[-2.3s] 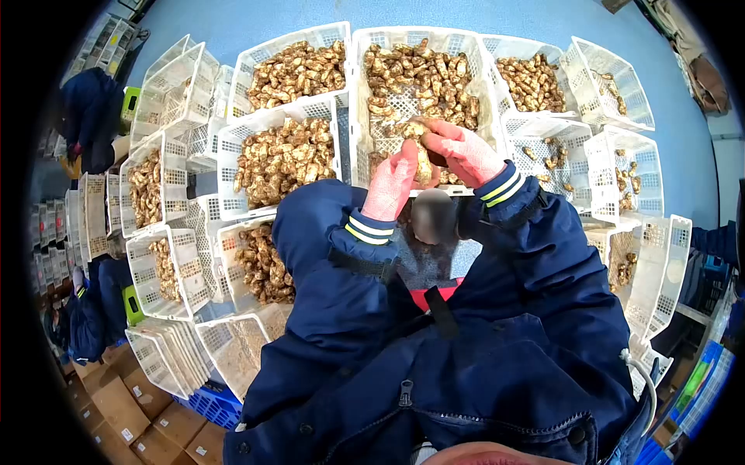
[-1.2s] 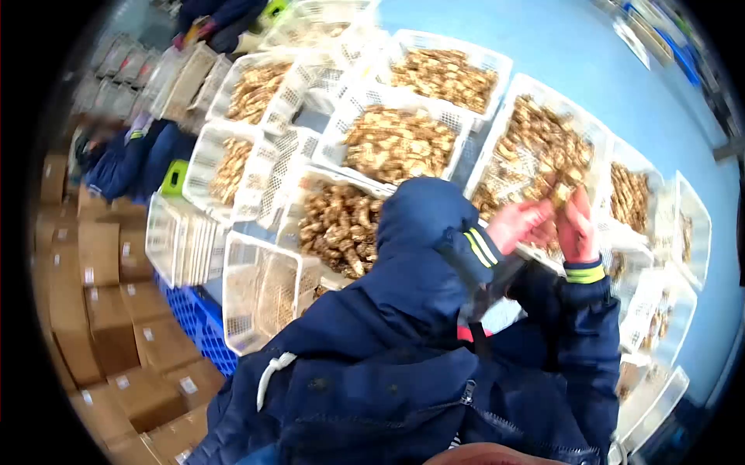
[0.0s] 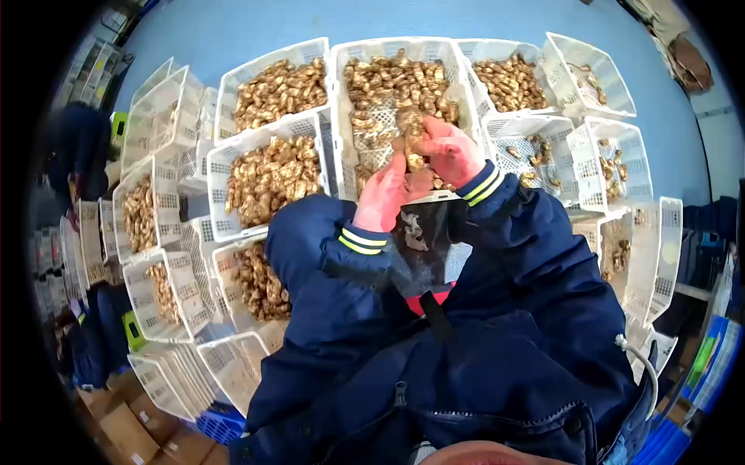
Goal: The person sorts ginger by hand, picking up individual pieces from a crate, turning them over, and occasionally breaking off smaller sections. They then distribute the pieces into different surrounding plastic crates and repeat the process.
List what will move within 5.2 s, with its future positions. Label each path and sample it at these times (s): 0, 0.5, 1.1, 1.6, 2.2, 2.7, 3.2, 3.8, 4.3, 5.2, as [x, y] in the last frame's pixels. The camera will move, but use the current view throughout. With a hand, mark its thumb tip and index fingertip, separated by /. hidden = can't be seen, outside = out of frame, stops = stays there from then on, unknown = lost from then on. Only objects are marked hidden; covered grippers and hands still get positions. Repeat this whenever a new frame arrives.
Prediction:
slender pale ginger piece: hidden hidden hidden hidden hidden hidden hidden [372, 129] [387, 142] [381, 143]
left hand: [396, 160]/[407, 155] [368, 157]/[396, 155] [347, 158]/[367, 151] [299, 160]/[314, 143] [304, 159]/[320, 146] [298, 164]/[314, 146] [306, 165]/[326, 149] [308, 161]/[327, 146] [371, 155]/[404, 159] [366, 153]/[394, 163]
right hand: [418, 139]/[404, 120] [646, 173]/[645, 163] [584, 100]/[577, 92] [388, 103]/[385, 96] [406, 107]/[397, 105] [388, 147]/[385, 144] [400, 145]/[389, 141] [374, 126]/[369, 120] [406, 135]/[382, 111] [398, 130]/[375, 111]

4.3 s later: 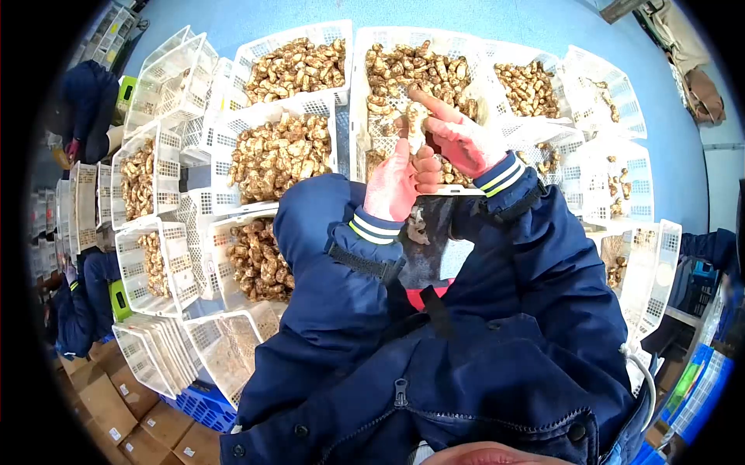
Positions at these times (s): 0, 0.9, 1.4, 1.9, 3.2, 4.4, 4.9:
left hand: [397, 138]/[429, 147] [392, 136]/[419, 150] [400, 135]/[429, 151] [328, 144]/[348, 125] [404, 151]/[396, 127] [395, 144]/[397, 132] [322, 139]/[336, 123]
right hand: [439, 122]/[414, 96] [430, 116]/[406, 94] [435, 120]/[415, 98] [496, 71]/[487, 71] [405, 131]/[396, 96] [416, 119]/[397, 101] [453, 87]/[459, 81]

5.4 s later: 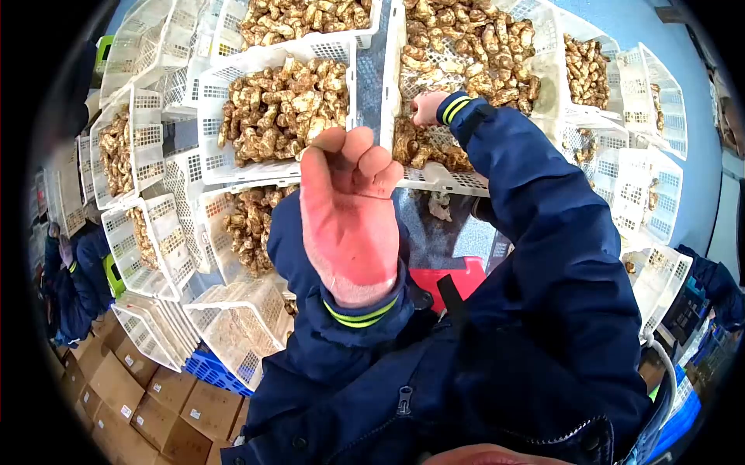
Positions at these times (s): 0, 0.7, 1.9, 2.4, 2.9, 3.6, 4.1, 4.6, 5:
long brown ginger piece: hidden [404, 141] [499, 141] [507, 143] [528, 126] [532, 135] [525, 117] hidden hidden
left hand: [300, 165]/[327, 134] [292, 171]/[315, 139] [460, 160]/[483, 153] [467, 161]/[492, 172] [484, 173]/[489, 161] [473, 166]/[478, 154] [438, 158]/[454, 144] [340, 172]/[377, 141] [332, 164]/[375, 143]
right hand: [414, 114]/[418, 106] [419, 143]/[404, 142] [524, 169]/[504, 95] [540, 171]/[507, 92] [555, 128]/[530, 90] [555, 132]/[517, 89] [538, 101]/[514, 89] [443, 25]/[443, 19] [447, 62]/[441, 48]

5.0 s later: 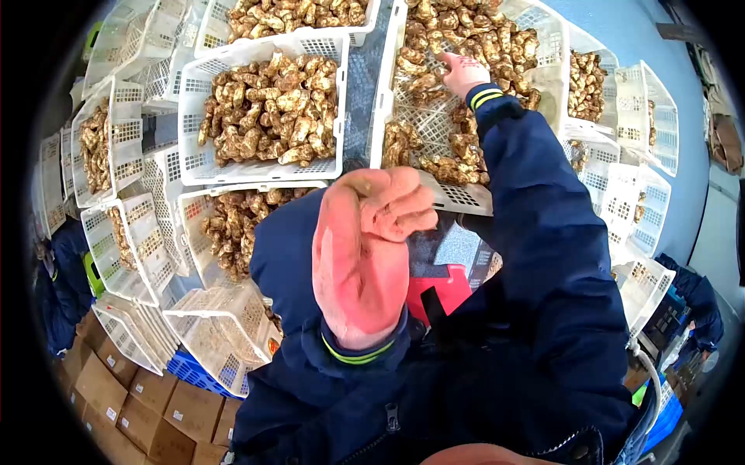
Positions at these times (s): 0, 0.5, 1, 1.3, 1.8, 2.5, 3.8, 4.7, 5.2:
plump pale ginger piece: hidden [538, 172] [517, 211] [509, 197] [513, 176] hidden hidden hidden hidden
large brown ginger piece: hidden hidden hidden hidden hidden hidden hidden [577, 170] [563, 236]
left hand: [326, 204]/[377, 180] [467, 200]/[509, 204] [499, 220]/[499, 174] [500, 211]/[488, 163] [461, 193]/[461, 159] [471, 205]/[481, 185] [487, 210]/[500, 195] [516, 230]/[515, 180] [535, 232]/[535, 217]
right hand: [445, 68]/[440, 52] [579, 186]/[542, 111] [542, 240]/[551, 193] [544, 214]/[544, 209] [518, 187]/[520, 157] [469, 41]/[463, 29] [456, 30]/[454, 23] [628, 185]/[598, 143] [576, 281]/[603, 204]

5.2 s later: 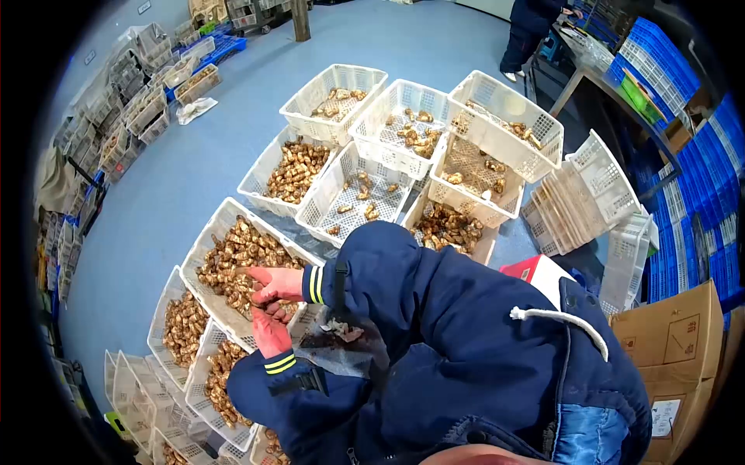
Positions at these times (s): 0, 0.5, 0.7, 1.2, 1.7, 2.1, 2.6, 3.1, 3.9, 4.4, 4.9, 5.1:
large brown ginger piece: [255, 291] [260, 281] [259, 278] [253, 290] [244, 291] [246, 284] [246, 285] [238, 293] [243, 320] [246, 325] [221, 352] hidden
left hand: [251, 306]/[262, 296] [257, 302]/[271, 303] [256, 309]/[259, 301] [254, 300]/[266, 293] [247, 310]/[269, 301] [253, 306]/[265, 291] [258, 307]/[262, 294] [246, 312]/[244, 303] [227, 327]/[231, 311] [236, 320]/[238, 307] [214, 365]/[215, 349] [213, 368]/[218, 347]
right hand: [254, 298]/[236, 269] [256, 278]/[243, 257] [258, 276]/[244, 255] [255, 287]/[238, 269] [247, 287]/[232, 272] [246, 291]/[232, 269] [247, 295]/[232, 272] [243, 287]/[231, 268] [251, 272]/[245, 270] [252, 279]/[249, 278] [243, 286]/[241, 286] [233, 273]/[231, 273]

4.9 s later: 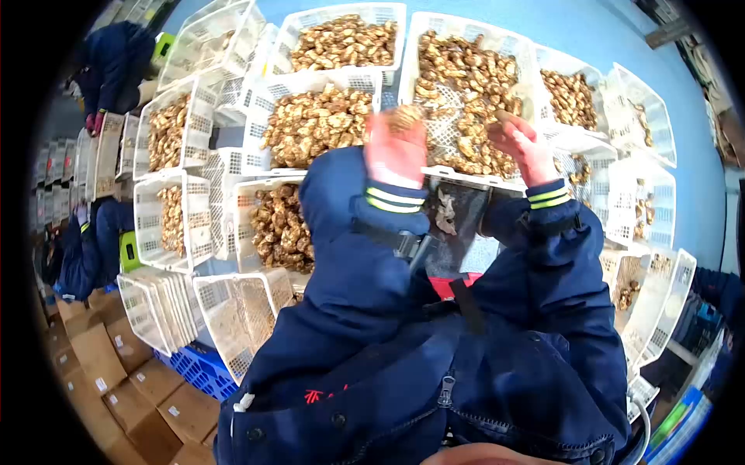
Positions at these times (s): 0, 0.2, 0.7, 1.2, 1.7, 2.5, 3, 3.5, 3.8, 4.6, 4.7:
short thick ginger piece: hidden hidden hidden hidden hidden hidden hidden [471, 68] [468, 82] [468, 133] [468, 136]
left hand: [380, 116]/[401, 106] [373, 114]/[401, 108] [423, 119]/[449, 112] [424, 113]/[446, 112] [444, 119]/[464, 118] [450, 119]/[470, 120] [445, 115]/[465, 115] [459, 127]/[477, 127] [443, 121]/[451, 117] [447, 119]/[466, 125] [449, 117]/[470, 124]
right hand: [512, 121]/[500, 113] [519, 103]/[507, 94] [450, 52]/[451, 46] [437, 60]/[440, 45] [466, 56]/[452, 42] [522, 50]/[512, 48] [447, 75]/[443, 66] [485, 59]/[472, 52] [482, 71]/[466, 70] [482, 149]/[474, 105] [472, 155]/[464, 107]

